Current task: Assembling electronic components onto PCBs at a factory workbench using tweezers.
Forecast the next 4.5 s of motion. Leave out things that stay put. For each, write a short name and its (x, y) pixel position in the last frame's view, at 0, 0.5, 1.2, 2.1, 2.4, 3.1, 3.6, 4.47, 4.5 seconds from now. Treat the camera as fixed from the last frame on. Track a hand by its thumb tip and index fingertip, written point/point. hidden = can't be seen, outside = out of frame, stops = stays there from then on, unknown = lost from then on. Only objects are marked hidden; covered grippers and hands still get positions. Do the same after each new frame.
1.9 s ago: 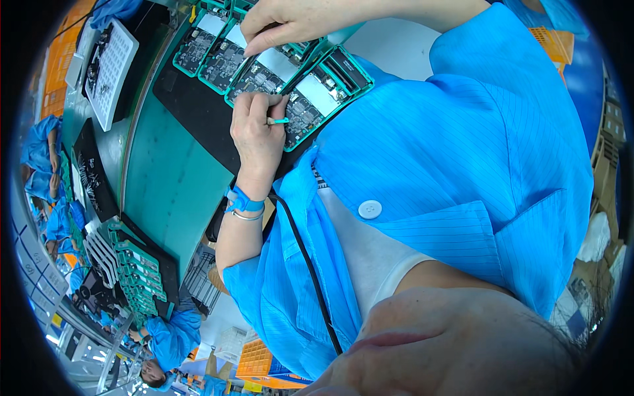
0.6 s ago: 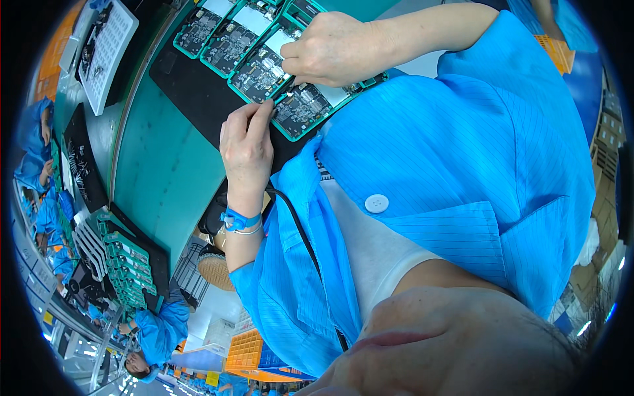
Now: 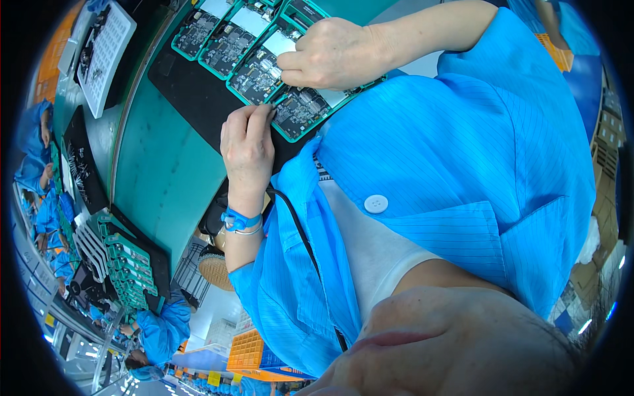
metal tweezers: (277, 90) (280, 90) (255, 53) (243, 61) (243, 61) (247, 59) (210, 34) stops
left hand: (267, 114)/(267, 106) (267, 117)/(271, 109) (233, 97)/(231, 94) (230, 91)/(234, 83) (231, 90)/(234, 80) (230, 88)/(236, 82) (198, 55)/(196, 53) (204, 59)/(206, 54) (204, 59)/(206, 54)
right hand: (307, 73)/(299, 69) (303, 78)/(300, 67) (279, 53)/(281, 39) (258, 46)/(258, 34) (258, 45)/(258, 33) (259, 46)/(259, 33) (223, 19)/(223, 10) stops

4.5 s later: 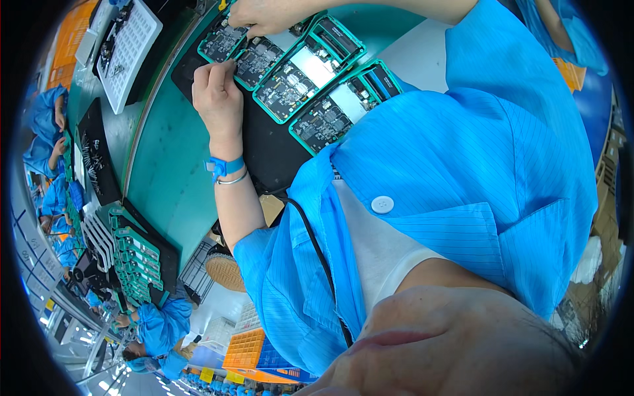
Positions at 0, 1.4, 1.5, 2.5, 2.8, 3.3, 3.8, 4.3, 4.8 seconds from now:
metal tweezers: (240, 46) (239, 45) (238, 45) (238, 45) (238, 45) (239, 44) (214, 19) (209, 28) (212, 27)
left hand: (230, 67)/(233, 63) (228, 68)/(231, 64) (228, 69)/(231, 64) (229, 67)/(230, 63) (229, 67)/(231, 63) (227, 67)/(231, 63) (197, 48)/(195, 46) (201, 42)/(199, 38) (202, 47)/(203, 41)
right hand: (252, 29)/(253, 19) (253, 31)/(251, 21) (254, 30)/(253, 21) (254, 29)/(253, 22) (254, 28)/(253, 22) (257, 29)/(255, 23) (226, 14)/(226, 2) (225, 15)/(226, 6) (222, 17)/(222, 5)

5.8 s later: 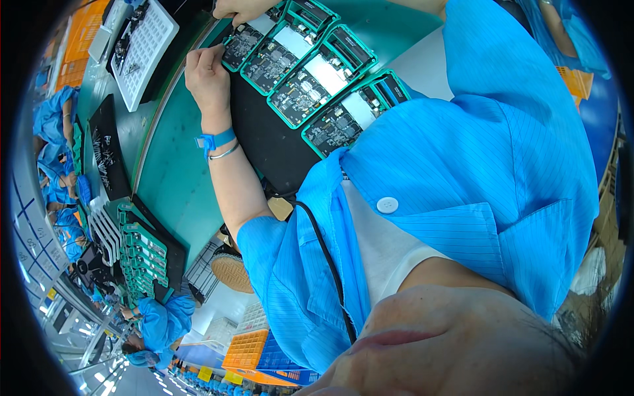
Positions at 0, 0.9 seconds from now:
metal tweezers: (228, 32) (335, 5)
left hand: (219, 52)/(222, 47) (247, 148)/(234, 143)
right hand: (240, 22)/(237, 14) (332, 33)/(329, 35)

